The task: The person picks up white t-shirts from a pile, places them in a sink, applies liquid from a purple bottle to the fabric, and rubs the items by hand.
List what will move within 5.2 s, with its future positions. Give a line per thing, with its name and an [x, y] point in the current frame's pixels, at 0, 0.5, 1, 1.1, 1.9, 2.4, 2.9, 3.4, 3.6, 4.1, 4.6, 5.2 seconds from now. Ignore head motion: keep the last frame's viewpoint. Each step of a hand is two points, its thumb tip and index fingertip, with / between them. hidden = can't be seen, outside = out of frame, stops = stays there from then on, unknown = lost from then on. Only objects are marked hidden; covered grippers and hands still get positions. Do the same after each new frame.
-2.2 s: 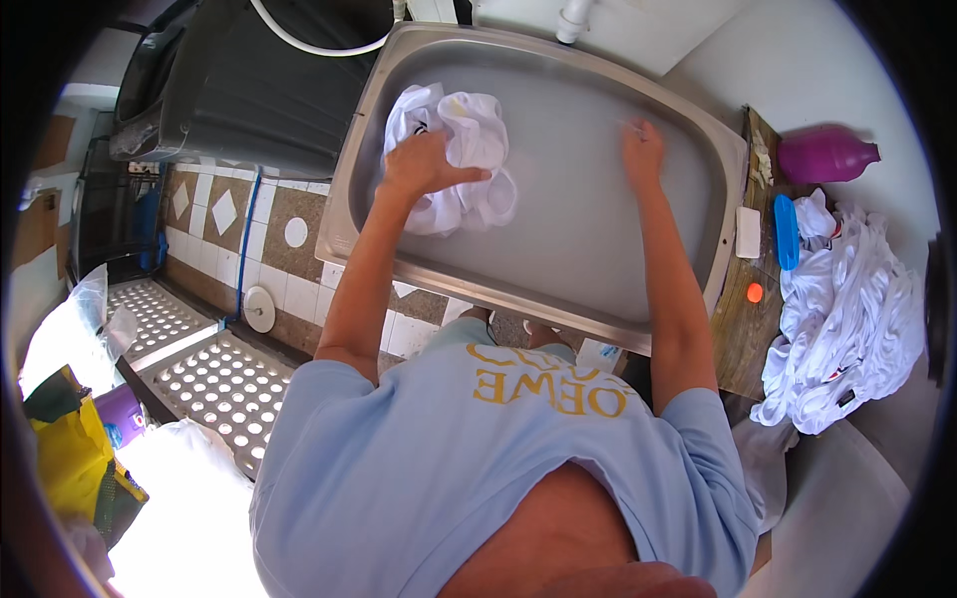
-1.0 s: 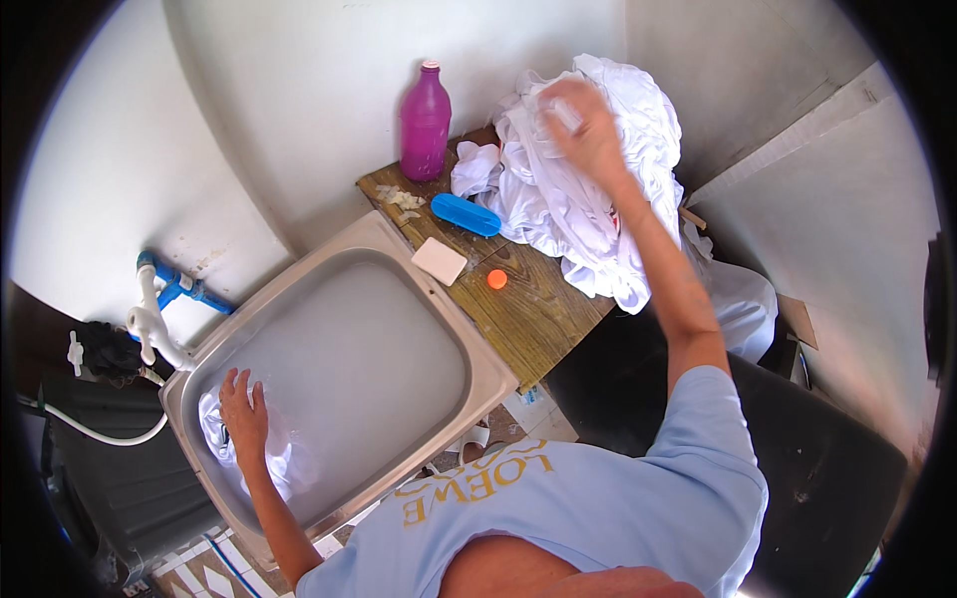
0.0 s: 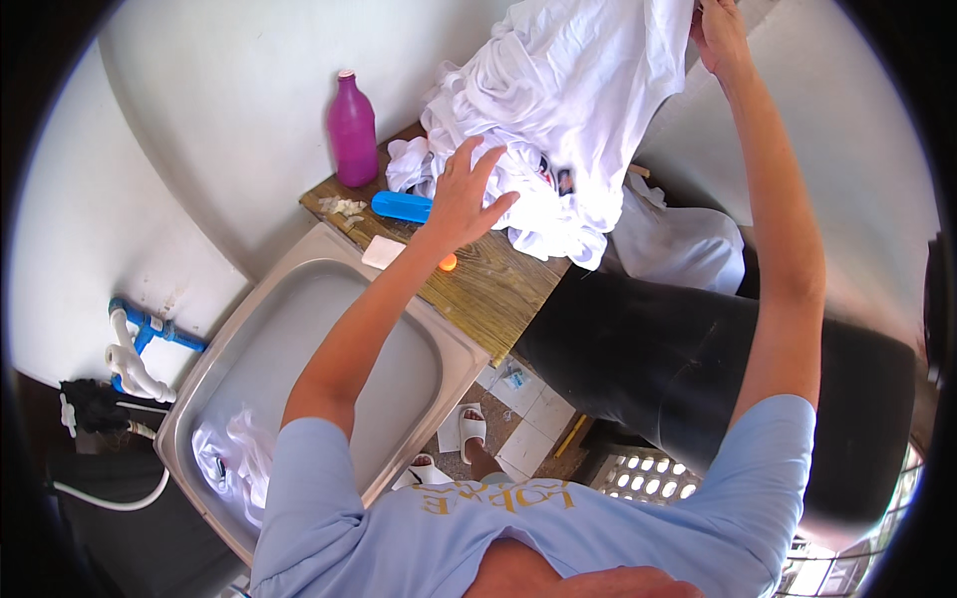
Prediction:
white t-shirt with red-yellow logo: [606, 82] [687, 172] [658, 363] [637, 349] [541, 398] [568, 415] [554, 392] [535, 416] [540, 425] [559, 390] [573, 400] [479, 444]
left hand: [495, 196]/[484, 154] [542, 194]/[502, 131] [695, 295]/[721, 264] [703, 302]/[731, 285] [574, 293]/[581, 256] [566, 335]/[567, 289] [560, 340]/[559, 306] [464, 440]/[473, 426] [499, 372]/[501, 341] [520, 303]/[521, 276] [512, 318]/[520, 273] [486, 364]/[479, 318]

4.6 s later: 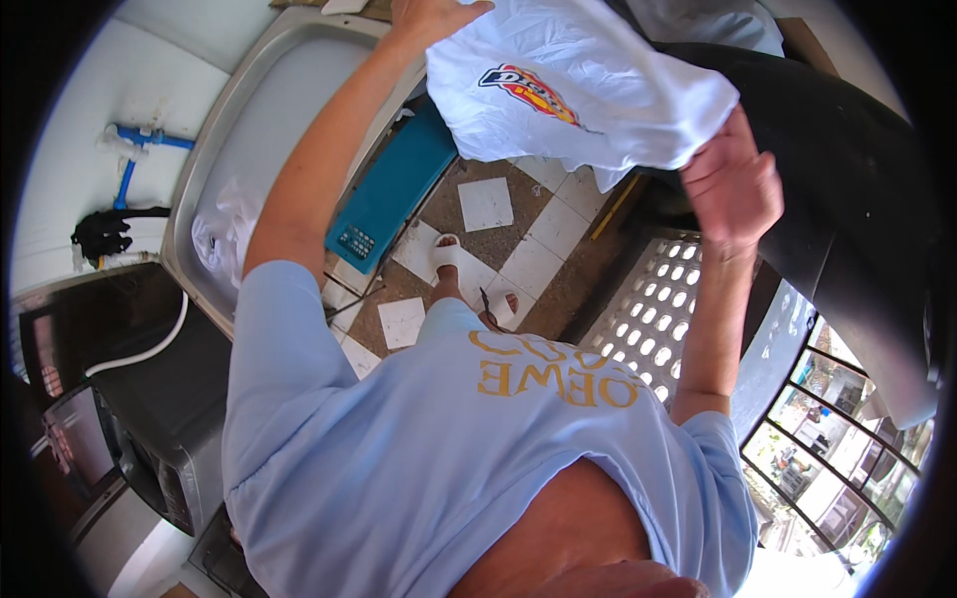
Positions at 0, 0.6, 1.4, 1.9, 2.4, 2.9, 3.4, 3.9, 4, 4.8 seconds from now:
white t-shirt with red-yellow logo: [568, 90] [476, 128] [438, 170] [480, 153] [532, 161] [504, 271] [504, 287] [506, 281] [509, 275] [584, 147]
left hand: outside [444, 33]/outside [409, 52]/[404, 20] [409, 58]/[407, 23] [359, 80]/[358, 48] [332, 288]/[351, 276] [367, 289]/[392, 279] [365, 279]/[393, 266] [359, 259]/[387, 240] [445, 66]/[448, 33]
right hand: [762, 165]/[693, 88] [432, 330]/[378, 239] [412, 299]/[345, 289] [625, 262]/[502, 209] [760, 257]/[685, 170] [712, 389]/[657, 355] [710, 392]/[651, 368] [703, 387]/[645, 357] [709, 376]/[653, 339] [768, 120]/[720, 95]

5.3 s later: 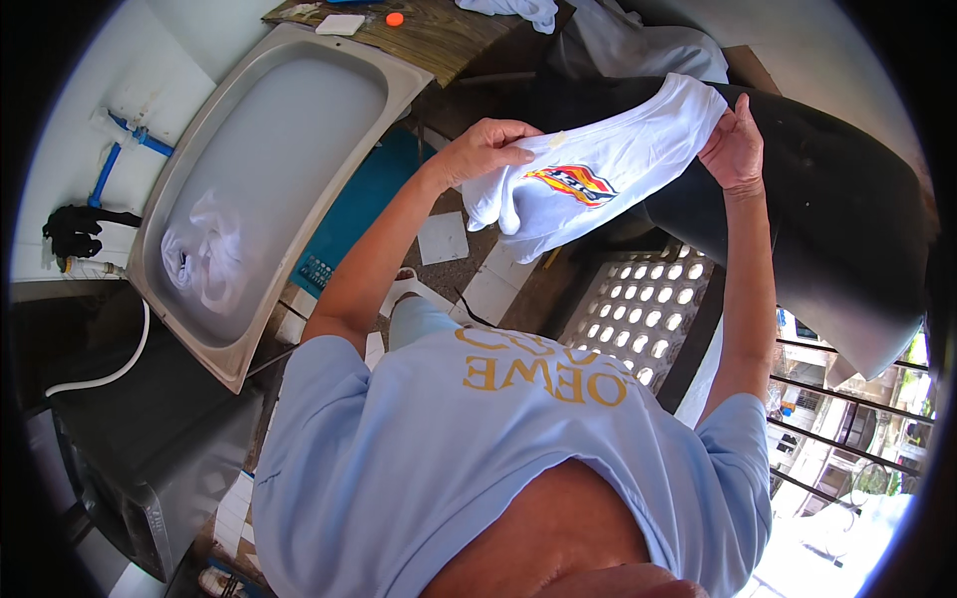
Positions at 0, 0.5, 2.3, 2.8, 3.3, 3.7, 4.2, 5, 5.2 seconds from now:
white t-shirt with red-yellow logo: [583, 172] [534, 177] [343, 39] [271, 30] [207, 55] [253, 122] [222, 161] [235, 168] [226, 149]
left hand: [532, 160]/[547, 146] [509, 126]/[520, 117] unknown
right hand: [747, 98]/[696, 88] [709, 101]/[671, 100] outside unknown

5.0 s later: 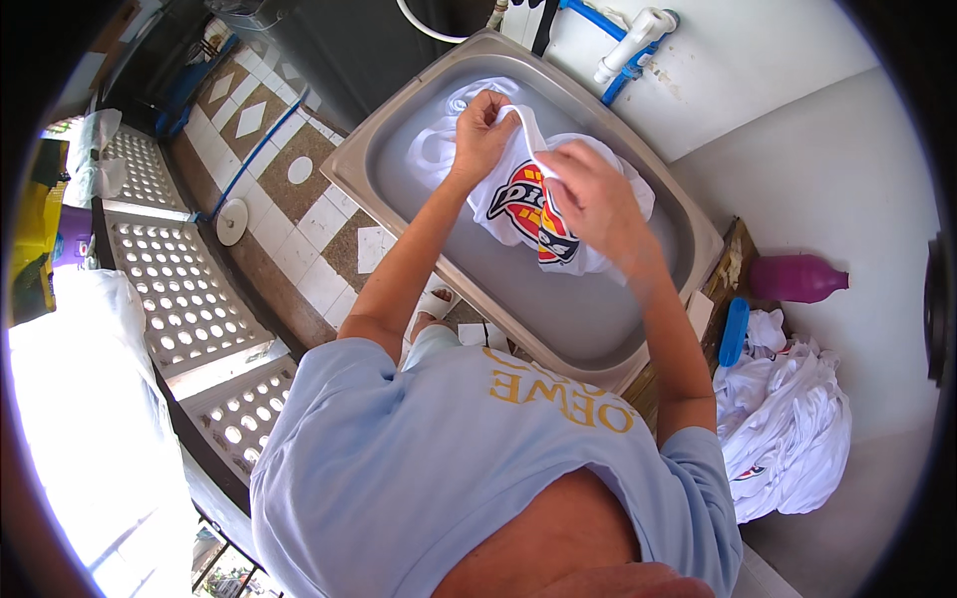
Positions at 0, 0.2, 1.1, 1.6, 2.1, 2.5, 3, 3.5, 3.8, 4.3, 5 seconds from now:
white t-shirt with red-yellow logo: [550, 202] [580, 189] [575, 208] [575, 212] [578, 214] [576, 218] [591, 218] [593, 222] [596, 222] [600, 227] [576, 219]
purple bottle: [796, 278] [796, 278] [796, 278] [796, 278] [796, 278] [796, 278] [796, 278] [796, 278] [799, 278] [816, 278] [621, 211]
left hand: [522, 114]/[515, 110] [536, 121]/[536, 117] [549, 143]/[569, 136] [563, 171]/[569, 157] [571, 180]/[586, 169] [570, 178]/[581, 172] [571, 178]/[593, 175] [570, 182]/[586, 177] [565, 192]/[588, 183] [577, 210]/[589, 200] [567, 173]/[580, 172]
right hand: [557, 178]/[548, 159] [531, 206]/[517, 177] [643, 200]/[639, 180] [644, 208]/[638, 188] [646, 216]/[637, 196] [640, 225]/[631, 207] [658, 227]/[674, 203] [777, 274]/[811, 316] [779, 263]/[814, 292] [796, 266]/[828, 276] [638, 261]/[658, 202]

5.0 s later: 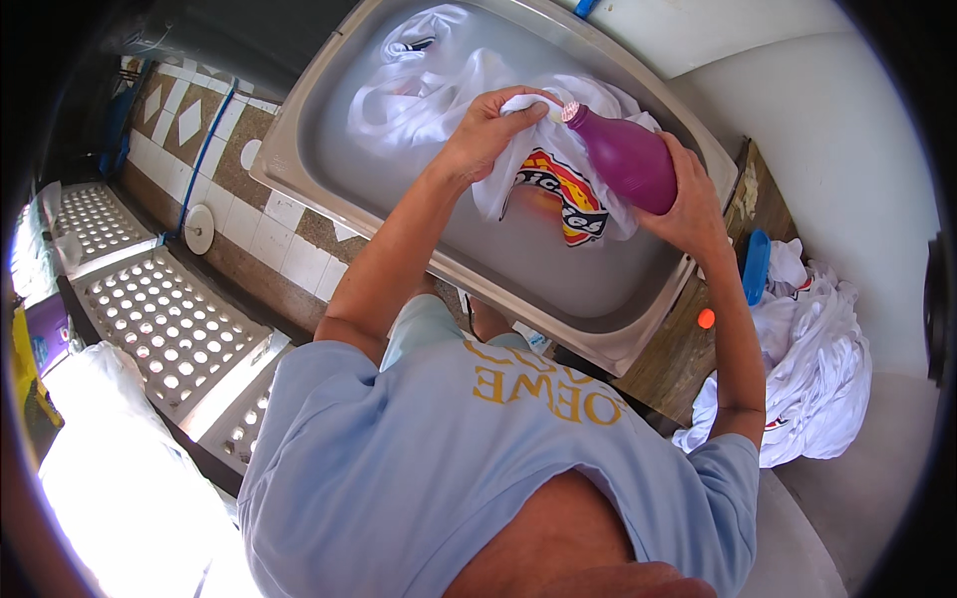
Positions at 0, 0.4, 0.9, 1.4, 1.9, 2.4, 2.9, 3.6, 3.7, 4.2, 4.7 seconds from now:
white t-shirt with red-yellow logo: [565, 164] [557, 163] [556, 164] [558, 167] [557, 168] [561, 162] [564, 167] [541, 128] [528, 126] [524, 124] [515, 119]
purple bottle: [625, 157] [623, 145] [627, 142] [629, 152] [628, 158] [626, 178] [623, 178] [822, 219] stops
left hand: [545, 110]/[560, 105] [544, 110]/[559, 103] [549, 112]/[560, 105] [556, 119]/[567, 113] [558, 122]/[568, 117] [556, 123]/[566, 119] [562, 130]/[564, 128] [484, 55]/[476, 57] [476, 47]/[478, 44] [466, 43]/[465, 38] [460, 57]/[470, 57]
right hand: [644, 202]/[662, 131] [653, 192]/[664, 119] [664, 189]/[670, 116] [665, 196]/[668, 125] [666, 199]/[669, 131] [645, 225]/[665, 158] [635, 226]/[663, 159] [805, 198]/[836, 222] [801, 192]/[832, 223] [663, 157]/[696, 142] [638, 94]/[619, 86]

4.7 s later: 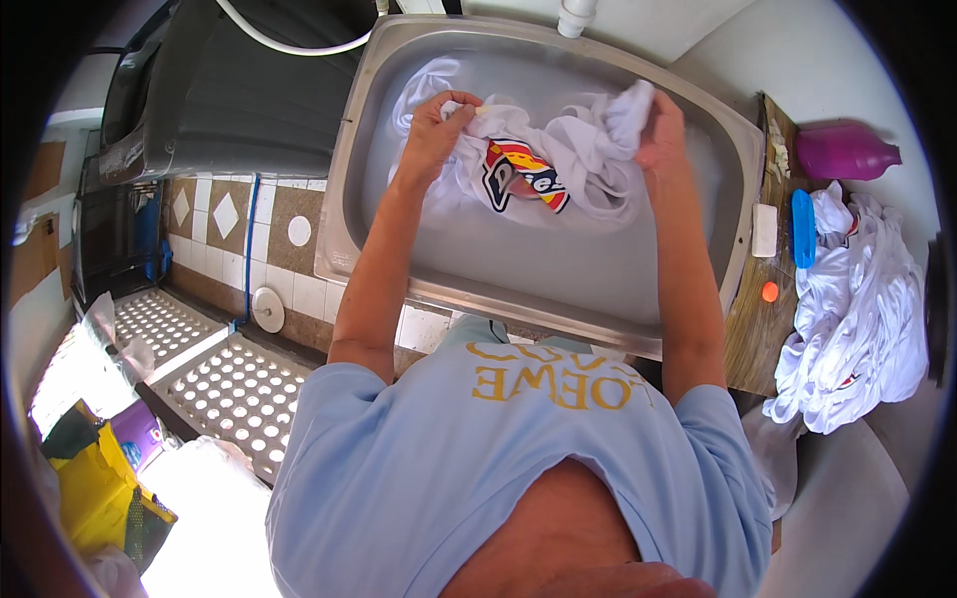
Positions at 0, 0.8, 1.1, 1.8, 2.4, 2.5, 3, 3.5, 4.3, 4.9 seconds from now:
white t-shirt with red-yellow logo: [546, 157] [526, 158] [549, 162] [535, 146] [545, 157] [554, 148] stops
white t-shirt: hidden hidden hidden [891, 359] [896, 338] [922, 345] hidden [757, 574] [599, 551] [547, 564]
left hand: [473, 109]/[482, 105] [453, 98]/[456, 89] [443, 115]/[440, 99] [432, 128]/[428, 120] [602, 209]/[615, 198] [629, 218]/[642, 204] [790, 285]/[820, 270] [772, 526]/[813, 494] [704, 557]/[708, 571] outside
right hand: [648, 89]/[628, 87] [534, 65]/[528, 72] [420, 106]/[428, 105] [706, 241]/[708, 227] unknown

